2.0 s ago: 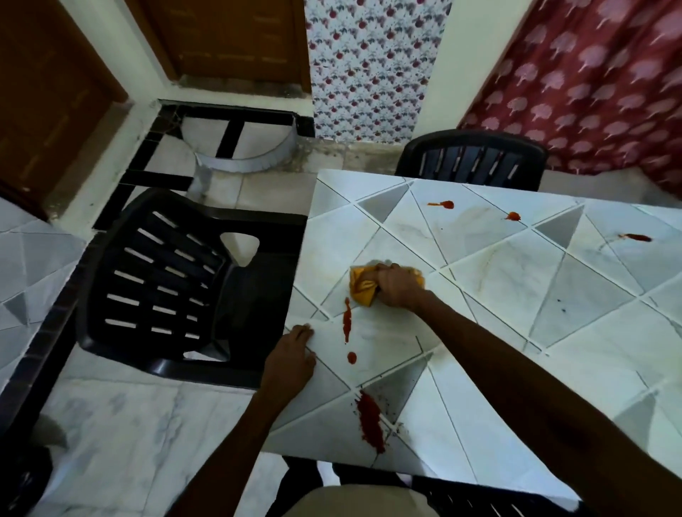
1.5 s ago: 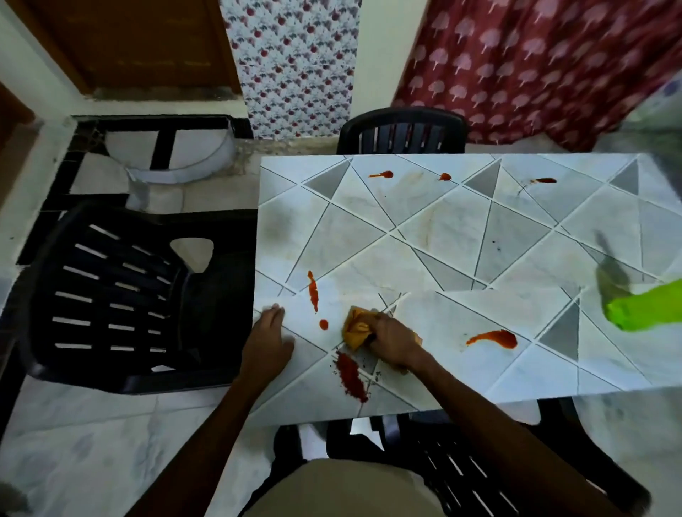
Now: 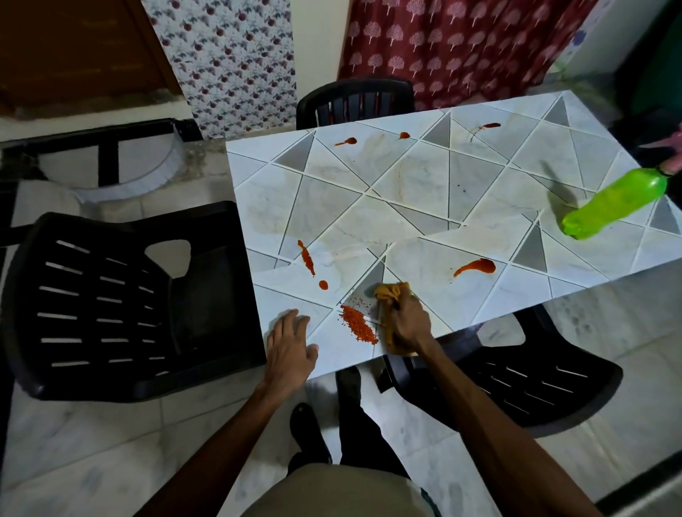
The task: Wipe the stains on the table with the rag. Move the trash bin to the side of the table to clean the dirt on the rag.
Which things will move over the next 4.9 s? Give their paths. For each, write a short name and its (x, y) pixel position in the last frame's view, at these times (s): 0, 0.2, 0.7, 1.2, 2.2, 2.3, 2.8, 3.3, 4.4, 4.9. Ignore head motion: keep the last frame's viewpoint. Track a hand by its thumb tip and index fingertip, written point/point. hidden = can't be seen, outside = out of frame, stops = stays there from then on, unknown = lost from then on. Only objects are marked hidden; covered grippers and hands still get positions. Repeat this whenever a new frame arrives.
orange cleaning rag: (393, 314) (370, 312) (380, 261) (344, 251) (377, 284) (370, 284) (223, 394) outside outside outside
left hand: (314, 349)/(307, 321) (316, 348)/(307, 321) (309, 316)/(303, 316) (308, 331)/(300, 318) (305, 346)/(306, 336) (301, 345)/(303, 337) (166, 449)/(163, 438) outside outside outside
right hand: (387, 299)/(393, 292) (363, 297)/(371, 286) (372, 243)/(369, 235) (335, 250)/(333, 243) (372, 269)/(362, 259) (367, 263)/(357, 254) (212, 375)/(214, 374) outside outside outside

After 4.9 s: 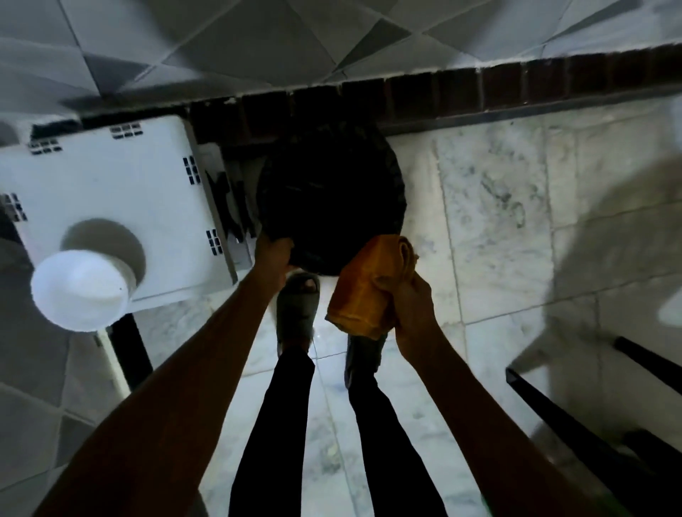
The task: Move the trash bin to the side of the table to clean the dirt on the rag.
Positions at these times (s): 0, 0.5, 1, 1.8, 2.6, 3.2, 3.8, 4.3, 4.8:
orange cleaning rag: (369, 286) hidden hidden hidden hidden outside outside outside outside
trash bin with black liner: (331, 197) outside hidden hidden outside outside outside outside outside
left hand: (295, 241)/(283, 228) outside/(382, 467) unknown

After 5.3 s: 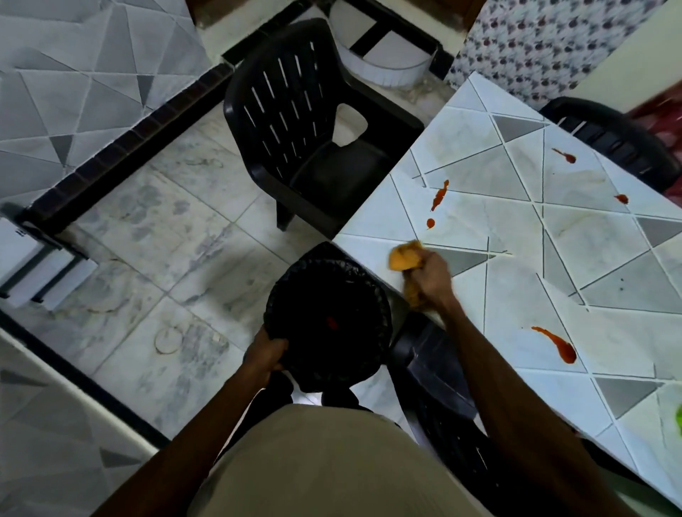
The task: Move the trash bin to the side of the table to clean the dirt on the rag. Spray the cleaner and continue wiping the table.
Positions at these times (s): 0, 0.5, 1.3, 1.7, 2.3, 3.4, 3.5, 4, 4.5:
orange cleaning rag: (409, 271) (273, 279) (64, 140) (58, 142) (93, 192) outside outside (79, 179) (248, 297)
trash bin with black liner: (327, 318) (251, 300) (39, 174) (50, 171) (81, 205) stops
left hand: (291, 339)/(282, 322) (212, 319)/(210, 308) (1, 184)/outside (27, 189)/(23, 195) (71, 222)/(69, 221) outside outside (69, 146)/(87, 147) (260, 264)/(279, 254)
right hand: (407, 274)/(402, 264) (276, 268)/(266, 255) (55, 126)/(58, 125) (44, 129)/(65, 134) (78, 178)/(102, 189) outside outside/(5, 87) (105, 166)/(113, 179) (280, 304)/(279, 305)

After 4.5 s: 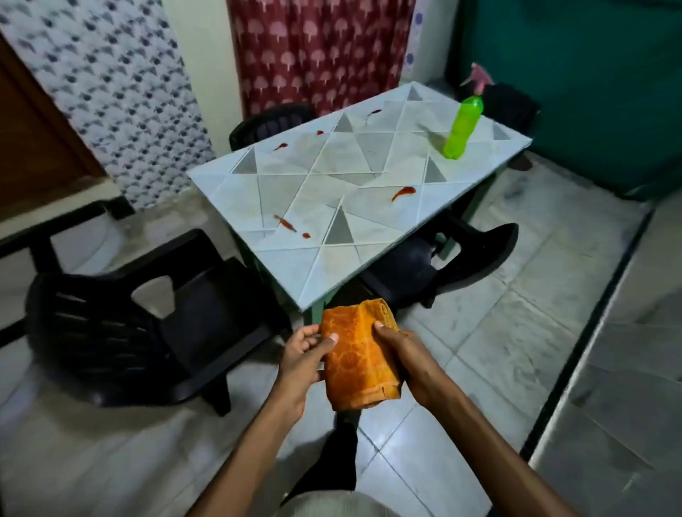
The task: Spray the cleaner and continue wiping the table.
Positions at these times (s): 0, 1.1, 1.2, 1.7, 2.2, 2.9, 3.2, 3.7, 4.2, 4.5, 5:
orange cleaning rag: (360, 354) (523, 193) (533, 187) (538, 163) (517, 148) (516, 132) (505, 140) (450, 167) (435, 171) (444, 158) (440, 150)
left hand: (337, 335)/(326, 326) (517, 173)/(504, 175) (528, 169)/(516, 170) (537, 148)/(525, 151) (515, 135)/(501, 145) (511, 129)/(511, 134) (505, 112)/(495, 138) (464, 161)/(461, 159) (440, 165)/(435, 165) (434, 149)/(429, 150) (415, 152)/(408, 162)
right hand: (374, 321)/(370, 330) (535, 173)/(524, 185) (546, 168)/(534, 180) (545, 144)/(533, 155) (519, 128)/(508, 143) (503, 126)/(517, 120) (493, 136)/(489, 144) (432, 152)/(431, 166) (423, 156)/(419, 163) (429, 151)/(414, 150) (440, 143)/(428, 148)

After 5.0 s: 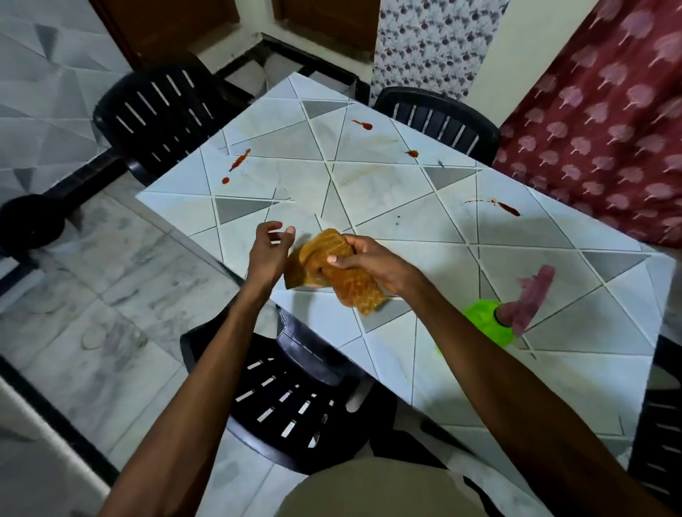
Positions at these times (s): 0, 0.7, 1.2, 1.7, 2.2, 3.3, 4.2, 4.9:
orange cleaning rag: (332, 271) (350, 279) (359, 277) (349, 270) (327, 220) (331, 226) stops
green spray bottle with pink nozzle: (489, 322) (489, 322) (489, 322) (489, 322) (489, 322) (489, 322) (482, 325) (544, 370)
left hand: (292, 227)/(285, 227) (332, 258)/(340, 263) (338, 255)/(318, 249) (324, 270)/(319, 255) (290, 225)/(294, 216) (338, 257)/(343, 252) (414, 356)/(404, 314) (499, 312)/(486, 296)
right hand: (326, 261)/(325, 250) (364, 245)/(350, 250) (373, 267)/(385, 254) (368, 267)/(371, 256) (352, 219)/(352, 208) (375, 260)/(372, 257) (491, 281)/(521, 256) (607, 308)/(612, 304)

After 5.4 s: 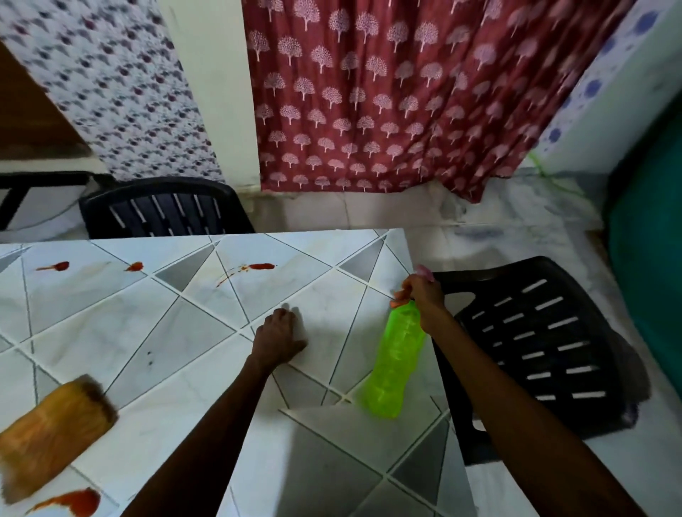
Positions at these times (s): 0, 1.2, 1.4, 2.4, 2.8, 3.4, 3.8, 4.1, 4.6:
green spray bottle with pink nozzle: (396, 354) (279, 434) (327, 439) outside outside outside outside outside outside
left hand: (306, 344)/(291, 315) (203, 387)/(170, 377) (240, 374)/(207, 358) (294, 461)/(247, 440) (203, 508)/(167, 481) outside outside outside outside/(301, 485)
right hand: (405, 286)/(407, 275) (227, 359)/(223, 349) (293, 352)/(290, 339) (352, 421)/(344, 398) (225, 435)/(222, 408) outside outside/(280, 514) outside/(352, 508) outside/(445, 507)

